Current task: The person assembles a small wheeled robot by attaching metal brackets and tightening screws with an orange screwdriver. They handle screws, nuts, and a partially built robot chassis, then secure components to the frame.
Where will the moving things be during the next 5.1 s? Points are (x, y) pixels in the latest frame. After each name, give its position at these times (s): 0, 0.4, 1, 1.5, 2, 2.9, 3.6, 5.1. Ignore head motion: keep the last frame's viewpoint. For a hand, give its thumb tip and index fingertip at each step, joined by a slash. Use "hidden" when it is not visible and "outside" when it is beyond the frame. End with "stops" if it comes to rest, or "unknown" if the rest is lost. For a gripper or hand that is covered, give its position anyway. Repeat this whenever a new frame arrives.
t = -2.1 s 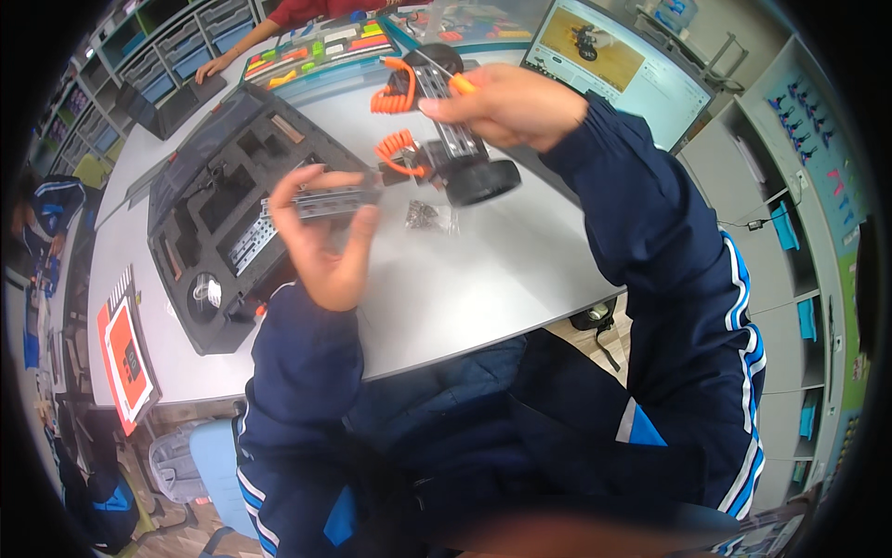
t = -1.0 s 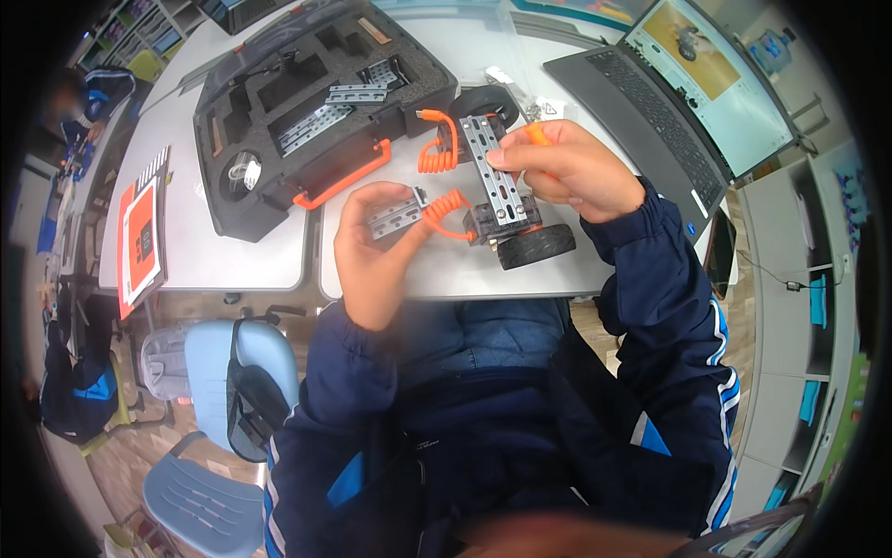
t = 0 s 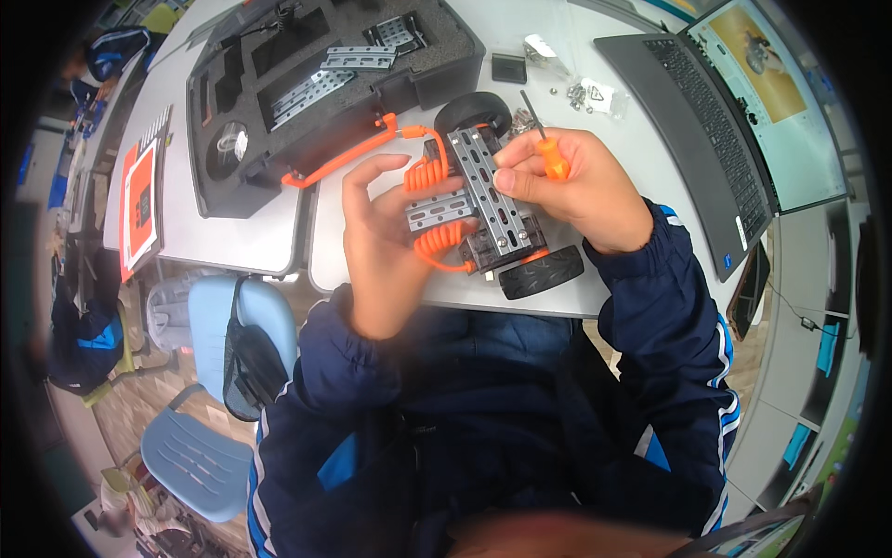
two-wheeled robot chassis with orange coiled cables: (489, 193) (484, 196) (481, 197) (479, 198) (470, 202) (466, 200) (479, 197) (465, 201)
short perforated metal bracket: (442, 211) (439, 211) (435, 210) (432, 209) (426, 212) (423, 213) (432, 209) (422, 218)
orange screwdriver: (549, 151) (542, 154) (532, 158) (530, 159) (516, 166) (513, 168) (536, 155) (590, 122)
left hand: (472, 226)/(403, 160) (471, 224)/(402, 156) (461, 227)/(402, 158) (458, 229)/(396, 166) (447, 229)/(392, 163) (447, 228)/(389, 166) (459, 228)/(406, 165) (454, 241)/(393, 169)
right hand: (494, 185)/(497, 176) (492, 191)/(494, 178) (487, 194)/(492, 187) (486, 187)/(490, 184) (470, 196)/(481, 187) (470, 199)/(480, 189) (497, 164)/(492, 183) (560, 135)/(575, 123)

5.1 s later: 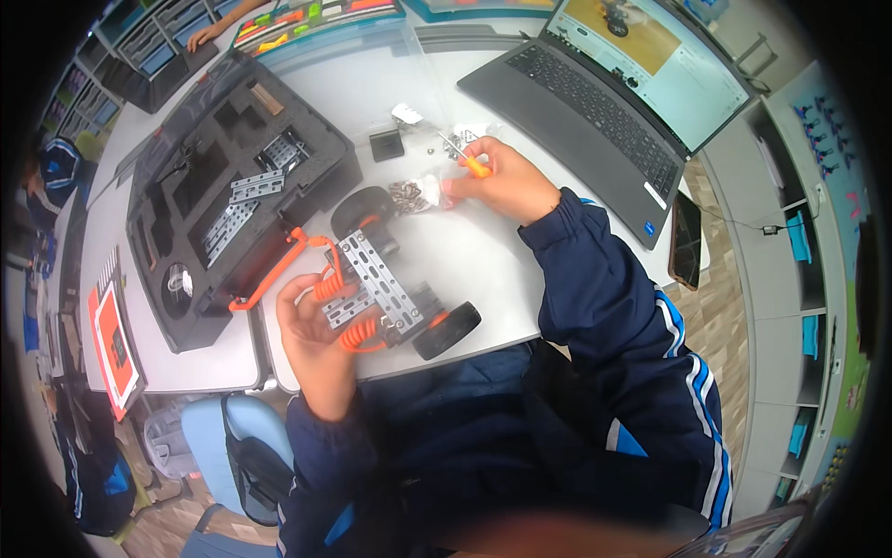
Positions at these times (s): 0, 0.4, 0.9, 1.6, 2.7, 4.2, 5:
orange screwdriver: (471, 165) (473, 166) (468, 172) (463, 179) (463, 177) (477, 183) (485, 165)
small clear bag of screws: (415, 195) (416, 198) (421, 197) (426, 200) (432, 199) stops
right hand: (448, 189)/(460, 170) (449, 192)/(445, 188) (440, 186)/(430, 189) (437, 201)/(445, 197) (445, 184)/(451, 176) (465, 196)/(469, 185) (462, 184)/(457, 175)

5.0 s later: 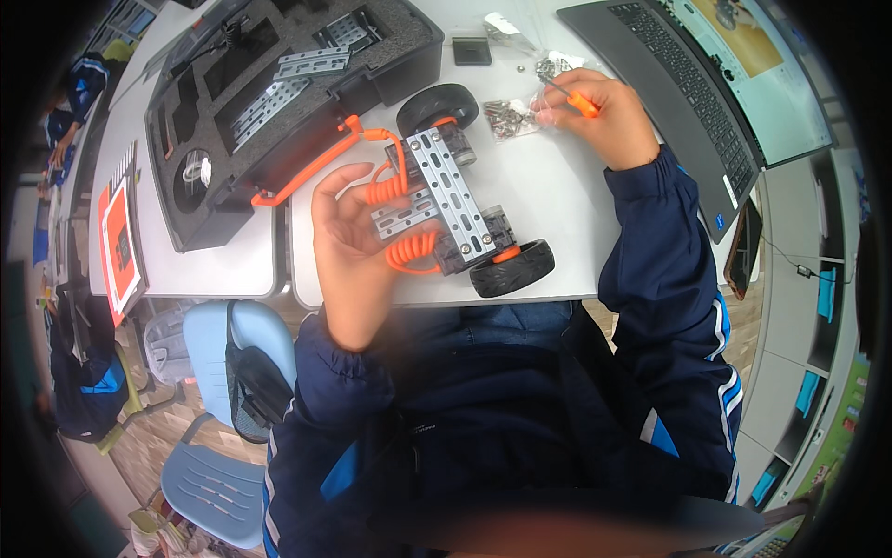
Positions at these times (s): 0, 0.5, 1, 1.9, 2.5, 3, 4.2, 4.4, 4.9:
two-wheeled robot chassis with orange coiled cables: (450, 194) (450, 194) (450, 195) (449, 195) (449, 195) (450, 194) (461, 200) (464, 205) (468, 208)
short perforated metal bracket: (406, 216) (405, 217) (406, 216) (405, 216) (405, 216) (406, 216) (412, 222) (414, 224) (416, 233)
orange screwdriver: (576, 100) (562, 101) (555, 105) (574, 94) (599, 98) (613, 93) (568, 129) (562, 135) (555, 150)
small silver screw: hidden hidden hidden hidden (576, 105) (576, 105) (472, 148) (469, 159) (464, 171)
left hand: (436, 232)/(368, 165) (435, 233)/(369, 163) (434, 232)/(369, 165) (432, 233)/(368, 164) (435, 232)/(370, 164) (433, 233)/(370, 164) (433, 241)/(380, 177) (435, 249)/(381, 182) (441, 256)/(385, 188)
right hand: (546, 114)/(542, 102) (535, 118)/(537, 110) (523, 115)/(532, 106) (548, 102)/(552, 92) (589, 103)/(598, 97) (593, 106)/(602, 97) (489, 150)/(474, 131) (485, 165)/(469, 142) (484, 174)/(469, 158)

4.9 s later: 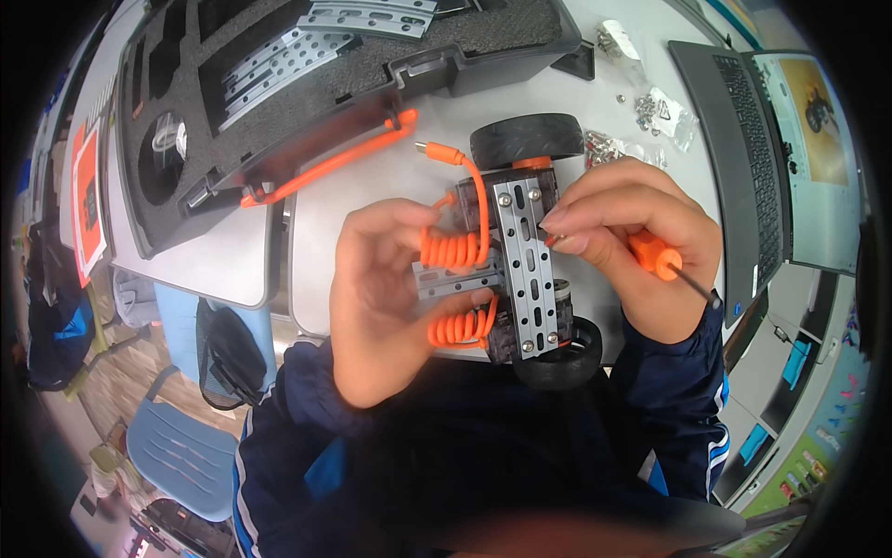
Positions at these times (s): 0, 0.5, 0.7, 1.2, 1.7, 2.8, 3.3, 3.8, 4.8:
two-wheeled robot chassis with orange coiled cables: (527, 265) (536, 260) (537, 260) (538, 261) (537, 262) (536, 261) (535, 258) (531, 260) (552, 254)
short perforated metal bracket: (457, 278) (461, 270) (465, 266) (467, 264) (467, 263) (466, 263) (464, 262) (466, 259) (483, 262)
orange screwdriver: (662, 261) (633, 307) (628, 313) (632, 283) (637, 265) (630, 238) (627, 236) (620, 223) (641, 220)
small silver screw: (549, 239) (528, 252) (526, 258) (531, 252) (536, 246) (528, 237) (527, 235) (526, 246) (569, 235)
left hand: (478, 304)/(430, 214) (493, 297)/(439, 201) (497, 297)/(444, 198) (499, 295)/(445, 194) (498, 296)/(448, 195) (499, 296)/(448, 193) (499, 294)/(444, 191) (500, 286)/(446, 192) (511, 291)/(452, 195)
right hand: (565, 243)/(560, 225) (567, 249)/(539, 243) (563, 256)/(536, 246) (545, 253)/(541, 240) (547, 253)/(547, 234) (543, 242)/(539, 224) (550, 237)/(541, 221) (534, 245)/(553, 211) (572, 232)/(582, 236)

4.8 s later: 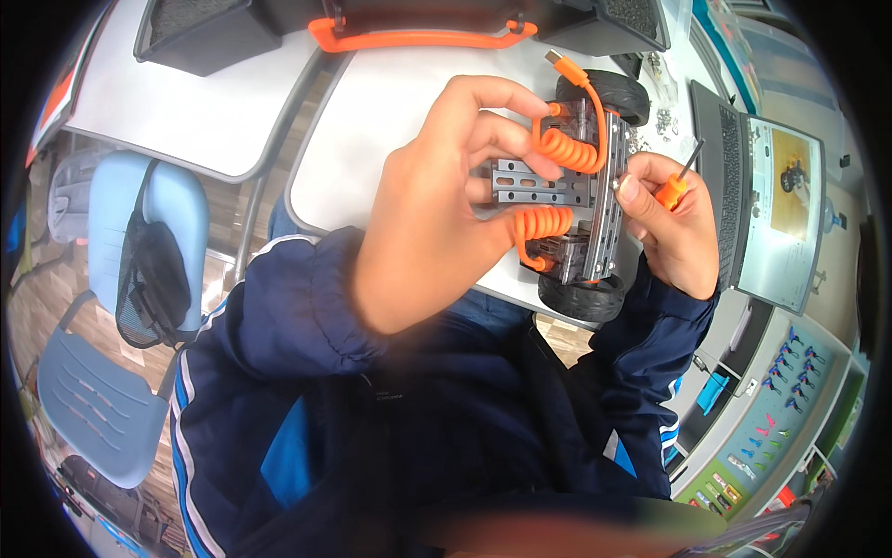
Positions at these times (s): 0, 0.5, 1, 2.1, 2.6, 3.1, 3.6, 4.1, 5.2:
two-wheeled robot chassis with orange coiled cables: (599, 195) (605, 197) (610, 198) (595, 192) (578, 188) stops
short perforated metal bracket: (537, 184) (549, 191) (566, 202) (533, 176) (522, 172) stops
orange screwdriver: (675, 188) (678, 184) (680, 183) (760, 181) (766, 210) (738, 183) (728, 214) (727, 202) (721, 202)
small silver screw: (616, 183) (631, 187) (636, 188) (597, 172) (581, 166) (579, 163) (627, 186) stops
left hand: (550, 222)/(533, 111) (554, 214)/(536, 140) (553, 214)/(533, 163) (540, 201)/(488, 122) (528, 200)/(477, 119) stops
right hand: (617, 182)/(615, 192) (628, 184)/(625, 193) (631, 184)/(629, 193) (746, 178)/(756, 157) (746, 223)/(760, 202) (719, 200)/(731, 176) (724, 213)/(752, 199) (707, 201)/(736, 182) (692, 201)/(746, 222)

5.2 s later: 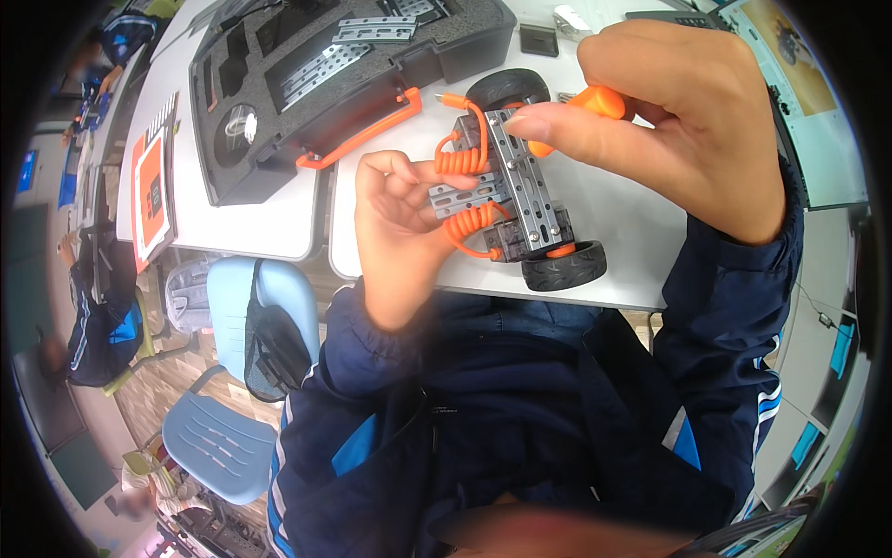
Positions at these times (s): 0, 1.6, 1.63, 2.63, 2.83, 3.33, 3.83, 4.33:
orange screwdriver: (574, 117) (573, 130) (573, 127) (573, 110) (593, 91) (561, 109) (567, 119) (567, 109)
right hand: (539, 140)/(629, 112) (556, 151)/(565, 81) (571, 143)/(583, 94) (574, 138)/(621, 97) (540, 126)/(610, 79) (580, 144)/(578, 99) (551, 129)/(554, 83) (548, 141)/(603, 91)

